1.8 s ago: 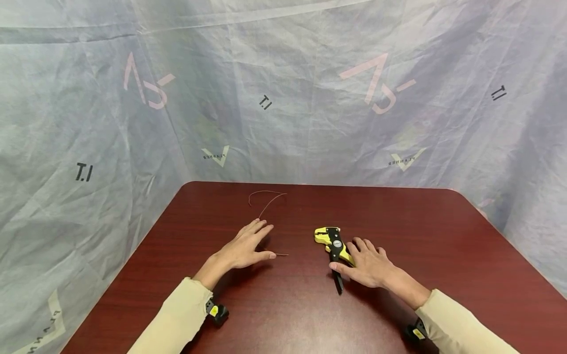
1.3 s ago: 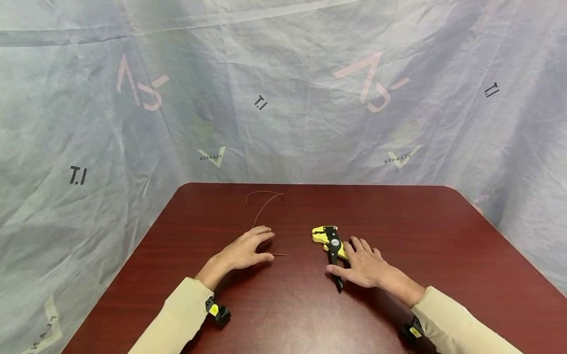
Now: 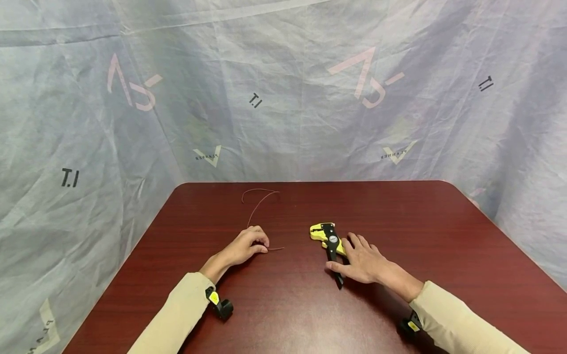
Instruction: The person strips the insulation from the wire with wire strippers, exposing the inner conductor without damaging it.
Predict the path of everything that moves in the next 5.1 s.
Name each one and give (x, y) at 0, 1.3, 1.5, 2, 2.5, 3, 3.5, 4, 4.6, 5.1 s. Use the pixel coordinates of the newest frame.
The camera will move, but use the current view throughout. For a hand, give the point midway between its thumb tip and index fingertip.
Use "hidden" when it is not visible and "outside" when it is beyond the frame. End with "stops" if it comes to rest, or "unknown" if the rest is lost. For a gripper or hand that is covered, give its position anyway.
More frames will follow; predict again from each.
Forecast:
yellow and black wire stripper: (333, 243) (336, 240) (336, 240) (339, 241) (343, 235) (345, 227) (342, 225) (336, 225) (330, 228) (329, 228)
thin red wire: (253, 210) (252, 210) (253, 210) (254, 209) (255, 208) (257, 209) (259, 208) (259, 207) (261, 206) (263, 204)
left hand: (269, 250) (268, 248) (269, 248) (269, 246) (269, 243) (270, 241) (272, 239) (272, 234) (273, 227) (275, 224)
right hand: (335, 252) (343, 259) (342, 258) (345, 260) (347, 252) (337, 242) (338, 238) (333, 238) (329, 246) (325, 254)

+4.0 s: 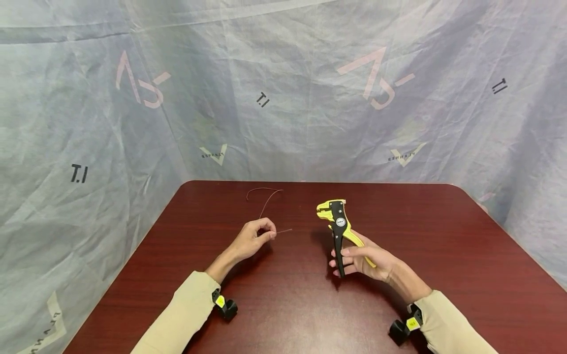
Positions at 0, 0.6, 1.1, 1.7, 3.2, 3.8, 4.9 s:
yellow and black wire stripper: (341, 227) (335, 230) (334, 230) (330, 229) (330, 232) stops
thin red wire: (264, 207) (265, 206) (268, 204) (275, 200) (285, 201) stops
left hand: (276, 235) (278, 227) (279, 225) (287, 217) (297, 216) (299, 218) (298, 222)
right hand: (338, 241) (334, 249) (330, 257) (324, 254) (323, 259) (323, 260) (325, 268)

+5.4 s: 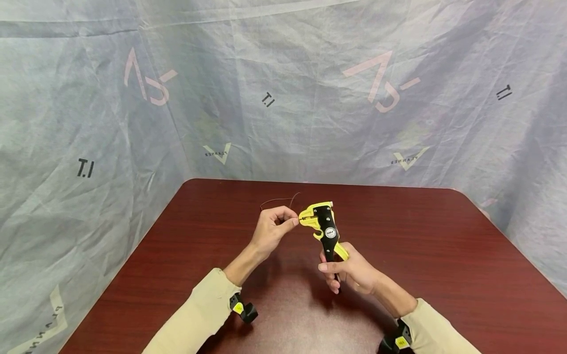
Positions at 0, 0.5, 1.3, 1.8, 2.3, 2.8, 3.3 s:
yellow and black wire stripper: (330, 236) (331, 234) (333, 233) (332, 234) (358, 220) (351, 226) (359, 229)
thin red wire: (291, 205) (294, 206) (292, 206) (292, 207) (279, 208) stops
left hand: (299, 222) (300, 220) (299, 221) (297, 223) (275, 216) (276, 219) (284, 230)
right hand: (325, 269) (329, 269) (330, 268) (329, 270) (349, 253) (346, 259) (353, 261)

